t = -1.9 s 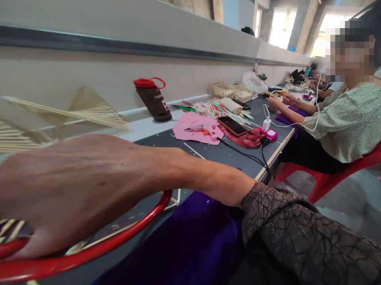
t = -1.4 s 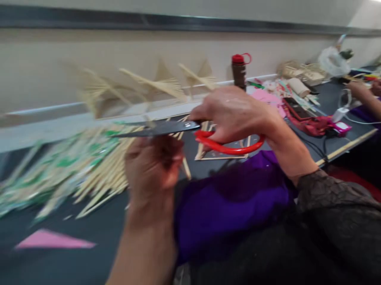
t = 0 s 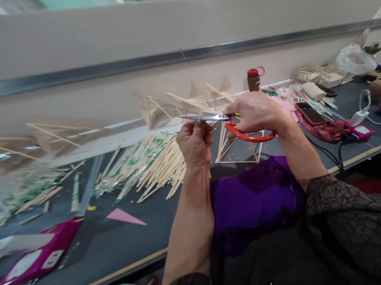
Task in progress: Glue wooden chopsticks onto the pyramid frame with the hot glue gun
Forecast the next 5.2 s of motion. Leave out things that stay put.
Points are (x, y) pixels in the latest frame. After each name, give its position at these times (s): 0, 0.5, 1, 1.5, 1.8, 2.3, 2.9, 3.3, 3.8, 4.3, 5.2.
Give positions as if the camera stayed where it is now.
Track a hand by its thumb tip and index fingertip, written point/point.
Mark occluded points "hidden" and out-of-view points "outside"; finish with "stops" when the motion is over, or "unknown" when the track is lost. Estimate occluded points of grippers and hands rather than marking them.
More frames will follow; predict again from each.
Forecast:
scissors with red and yellow handles: (229, 121) (213, 126) (215, 126) (216, 120) (213, 121) (220, 121) (219, 120) (269, 102) (282, 132) (288, 131) (288, 131)
single wooden chopstick: (201, 127) (198, 136) (202, 150) (200, 145) (200, 144) (203, 147) (197, 148) (213, 137) (227, 136) (230, 135) (233, 142)
left hand: (202, 109)/(201, 126) (200, 115)/(198, 135) (191, 117)/(197, 131) (199, 117)/(197, 128) (197, 117)/(198, 127) (198, 122)/(203, 130) (172, 119)/(176, 128) (213, 123)/(217, 129) (234, 130)/(236, 129) (239, 136)/(240, 135) (241, 143)/(242, 147)
right hand: (230, 128)/(231, 122) (218, 137)/(222, 126) (222, 137)/(223, 128) (218, 132)/(222, 120) (215, 134)/(219, 122) (224, 132)/(223, 123) (220, 127)/(210, 112) (264, 109)/(269, 98) (281, 132)/(284, 121) (251, 113)/(255, 124) (230, 133)/(250, 147)

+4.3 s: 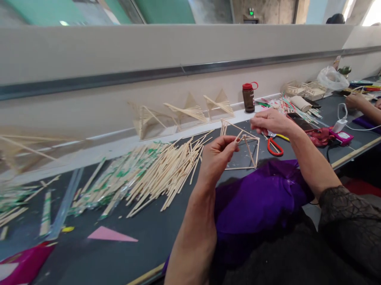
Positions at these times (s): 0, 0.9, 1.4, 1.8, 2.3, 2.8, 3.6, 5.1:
single wooden chopstick: (231, 142) (235, 148) (235, 147) (234, 146) (227, 150) (212, 161) (225, 125) (224, 146)
left hand: (239, 143)/(240, 142) (243, 148)/(243, 152) (240, 149)/(240, 155) (237, 146)/(239, 149) (227, 137)/(227, 133) (196, 130)/(193, 124) (220, 143)/(219, 142) (214, 167)/(215, 167)
right hand: (249, 122)/(252, 132) (233, 140)/(250, 152) (235, 141)/(251, 153) (237, 131)/(252, 146) (253, 118)/(252, 123) (228, 168)/(215, 173) (228, 95)/(233, 97) (226, 122)/(233, 122)

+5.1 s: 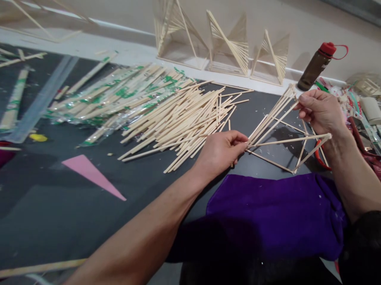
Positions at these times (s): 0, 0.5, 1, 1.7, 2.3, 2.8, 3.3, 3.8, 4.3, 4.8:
single wooden chopstick: (274, 125) (274, 124) (274, 124) (276, 122) (274, 119) (275, 120) (275, 121) (275, 119) (283, 110) (309, 106)
right hand: (295, 93)/(302, 100) (292, 93)/(299, 102) (295, 98)/(297, 104) (298, 98)/(295, 102) (297, 97)/(291, 103) (298, 97)/(292, 104) (298, 98)/(292, 104) (300, 98)/(294, 104) (319, 71)/(321, 84) (325, 71)/(324, 80)

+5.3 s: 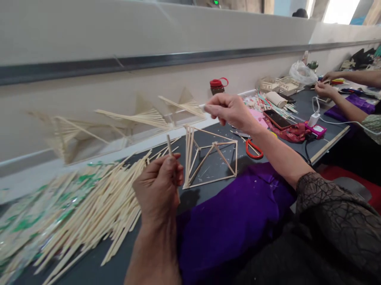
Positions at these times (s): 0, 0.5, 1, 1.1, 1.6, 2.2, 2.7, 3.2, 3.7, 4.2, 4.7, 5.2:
single wooden chopstick: (172, 160) (192, 155) (191, 156) (191, 156) (194, 157) (189, 155) (183, 155) (183, 156) (178, 158) (180, 158) (176, 160) (167, 161)
pink hot glue gun: (261, 120) (261, 120) (261, 120) (261, 120) (251, 119) (244, 88) (173, 69) (173, 92) (176, 89) (171, 100) (170, 105) (194, 110)
left hand: (180, 157)/(179, 156) (192, 158)/(193, 157) (192, 158)/(194, 157) (193, 158)/(195, 157) (196, 158)/(197, 157) (189, 158)/(192, 157) (182, 157)/(186, 156) (183, 157)/(186, 156) (180, 157)/(185, 156) (181, 157)/(187, 156) (179, 156)/(183, 155) (168, 154)/(175, 156)
right hand: (202, 107)/(207, 112) (267, 137)/(266, 136) (262, 141)/(262, 138) (257, 138)/(260, 137) (258, 125)/(262, 122) (248, 98)/(252, 103) (190, 101)/(193, 90) (189, 110)/(183, 108) (187, 100)/(177, 101) (188, 121)/(174, 109) (179, 114)/(176, 115) (197, 110)/(205, 121)

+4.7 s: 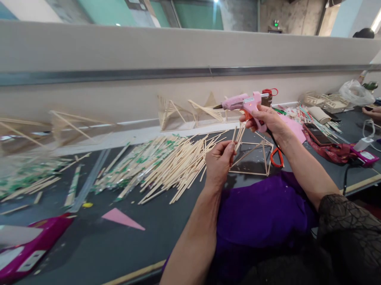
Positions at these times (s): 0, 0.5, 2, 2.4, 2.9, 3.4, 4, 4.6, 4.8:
single wooden chopstick: (232, 145) (227, 144) (228, 152) (228, 152) (228, 152) (228, 153) (228, 151) stops
pink hot glue gun: (245, 105) (260, 110) (256, 115) (256, 116) (256, 115) (255, 117) (264, 109) (284, 112) (289, 112)
left hand: (236, 143)/(236, 143) (230, 139)/(231, 142) stops
right hand: (248, 112)/(243, 112) (262, 111)/(261, 121) (257, 117)/(262, 129) (256, 118)/(262, 130) (256, 118)/(262, 132) (257, 119)/(263, 132) (272, 104)/(260, 116) (280, 126)/(278, 116) (285, 126)/(282, 117)

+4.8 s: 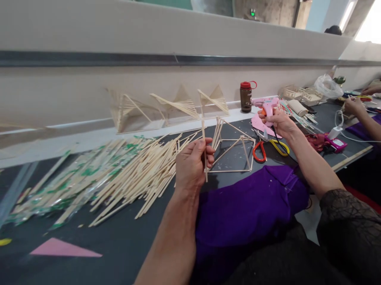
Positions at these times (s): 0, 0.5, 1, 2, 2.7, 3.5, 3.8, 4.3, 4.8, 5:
single wooden chopstick: (205, 149) (206, 150) (209, 143) (221, 124) (217, 138) stops
pink hot glue gun: (267, 106) (278, 108) (278, 126) stops
left hand: (206, 139)/(211, 141) (207, 138)/(212, 142) (210, 142)/(214, 144) (221, 127)/(222, 130) (214, 151)/(216, 153) (214, 152)/(215, 157) stops
right hand: (264, 120)/(262, 111) (277, 121)/(277, 114) (280, 127)/(282, 126) (219, 114)/(222, 119) (224, 127)/(227, 129) (226, 119)/(225, 123) (225, 120)/(225, 126) (225, 122)/(227, 130) stops

